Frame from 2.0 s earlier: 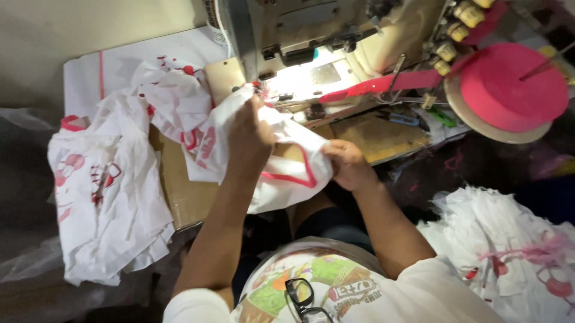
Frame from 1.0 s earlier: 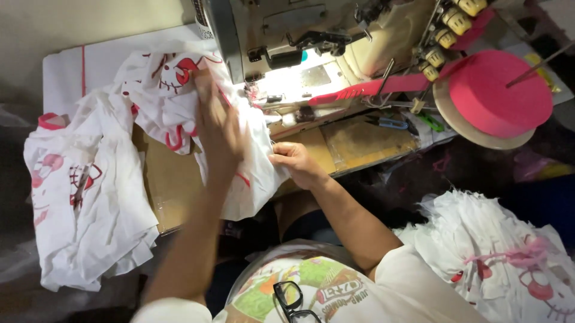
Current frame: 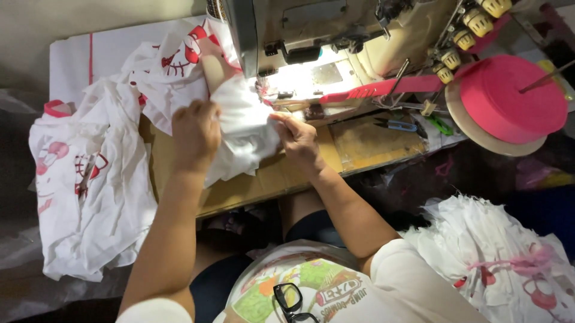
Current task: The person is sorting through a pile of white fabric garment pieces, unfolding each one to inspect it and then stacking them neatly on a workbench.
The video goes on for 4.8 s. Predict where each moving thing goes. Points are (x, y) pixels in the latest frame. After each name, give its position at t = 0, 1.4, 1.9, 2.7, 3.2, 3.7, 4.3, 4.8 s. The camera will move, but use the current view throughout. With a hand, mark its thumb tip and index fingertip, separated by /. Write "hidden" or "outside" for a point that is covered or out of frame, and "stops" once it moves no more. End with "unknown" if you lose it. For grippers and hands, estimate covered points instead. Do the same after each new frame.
white printed shirt with pink trim: (220, 112) (185, 78) stops
white printed shirt with pink trim: (108, 193) (131, 201) (151, 199) (220, 184) (201, 193) (254, 172) (260, 160) (249, 128)
left hand: (212, 116)/(219, 114) (207, 199)/(208, 192) (55, 185)/(62, 184) (170, 176)/(166, 162) (160, 126)/(160, 125) (253, 134)/(262, 122) (252, 131)/(253, 111) (215, 121)/(205, 117)
right hand: (278, 127)/(271, 116) (199, 159)/(211, 165) (226, 176)/(227, 172) (240, 179)/(230, 169) (241, 198)/(236, 194) (286, 178)/(287, 181) (290, 169)/(294, 178) (287, 163)/(287, 171)

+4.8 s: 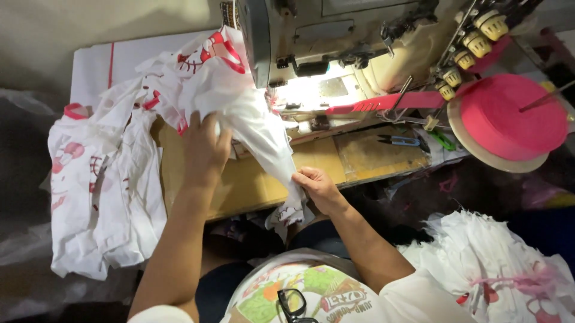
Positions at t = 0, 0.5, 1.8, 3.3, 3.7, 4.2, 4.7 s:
white printed shirt with pink trim: (261, 139) (275, 146) (241, 136) (227, 113) (265, 164) (286, 178) (188, 174)
left hand: (227, 131)/(218, 128) (276, 192)/(273, 189) (226, 113)/(227, 109) (220, 152)/(228, 146) (252, 166)/(250, 146) (256, 175)/(265, 144) (221, 195)/(233, 189)
right hand: (293, 175)/(294, 182) (282, 152)/(285, 153) (288, 150)/(286, 157) (285, 163)/(275, 154) (291, 187)/(280, 173) (305, 165)/(309, 168) (216, 184)/(210, 164)

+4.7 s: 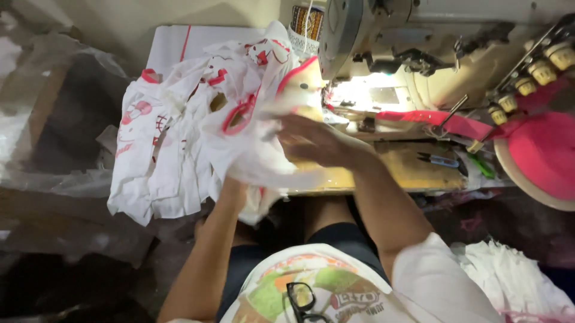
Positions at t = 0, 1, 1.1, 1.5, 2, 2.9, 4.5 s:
white printed shirt with pink trim: (252, 139) (261, 137) (260, 137) (265, 143) (284, 143) (294, 137) (275, 83)
left hand: (270, 168)/(279, 167) (302, 123)/(315, 114) (303, 127)/(311, 124) (311, 131)/(318, 115) (323, 128)/(324, 110) (301, 84)/(303, 71) (284, 130)/(278, 122)
right hand: (285, 147)/(281, 130) (311, 149)/(310, 150) (311, 149)/(312, 136) (317, 166)/(315, 153) (358, 150)/(359, 152) (332, 161)/(332, 163) outside/(574, 213)

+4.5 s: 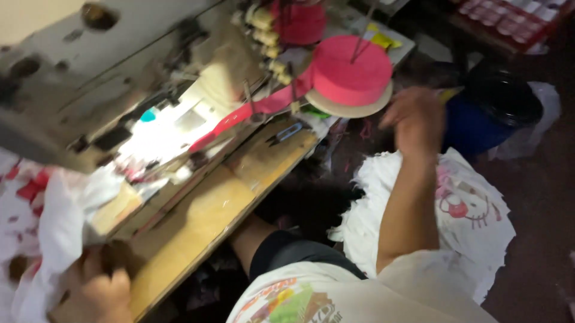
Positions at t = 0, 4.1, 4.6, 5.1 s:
left hand: (113, 246)/(98, 245) outside outside outside

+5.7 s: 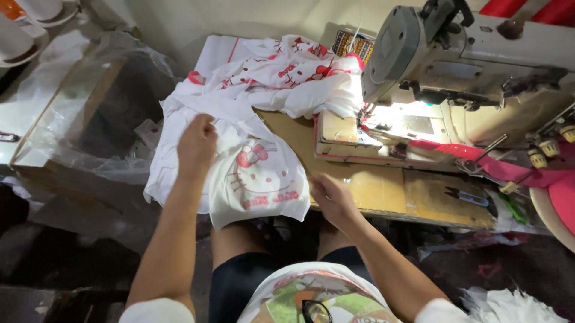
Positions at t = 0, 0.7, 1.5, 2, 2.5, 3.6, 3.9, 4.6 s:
white printed shirt piece: (247, 170) (289, 186) (250, 170) (275, 149) (304, 166) (315, 161) (317, 165) (325, 160)
left hand: (216, 135)/(217, 122) (204, 128)/(209, 122) (210, 126)/(211, 120) (299, 85)/(291, 86) (340, 136)/(343, 137) (291, 177)/(296, 168) (289, 177)/(294, 167) (278, 175)/(283, 158)
right hand: (312, 192)/(309, 179) (320, 165)/(324, 167) (259, 172)/(266, 174) (326, 176)/(318, 167) (350, 194)/(349, 187) (356, 178)/(354, 181) (362, 179)/(361, 183) (367, 179)/(361, 180)

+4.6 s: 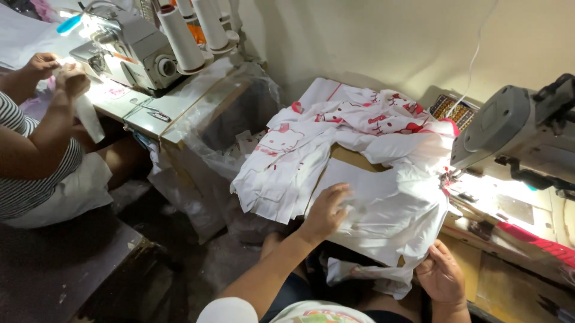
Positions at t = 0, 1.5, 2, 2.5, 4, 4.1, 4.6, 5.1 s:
white printed shirt piece: (391, 211) (398, 210) (412, 212) (409, 235) (398, 223) (396, 208) (394, 198) (401, 164)
left hand: (341, 209)/(351, 195) (404, 232)/(403, 198) (408, 194)/(417, 183) (377, 241)/(385, 245) (390, 209)/(402, 209) (402, 215)/(415, 201) (388, 185)/(381, 187) (421, 204)/(422, 187)
right hand: (432, 247)/(425, 245) (429, 263)/(424, 256) (429, 229)/(431, 224) (454, 291)/(439, 280) (430, 232)/(424, 234) (432, 228)/(425, 231) (434, 225)/(428, 228) (431, 235)/(439, 222)

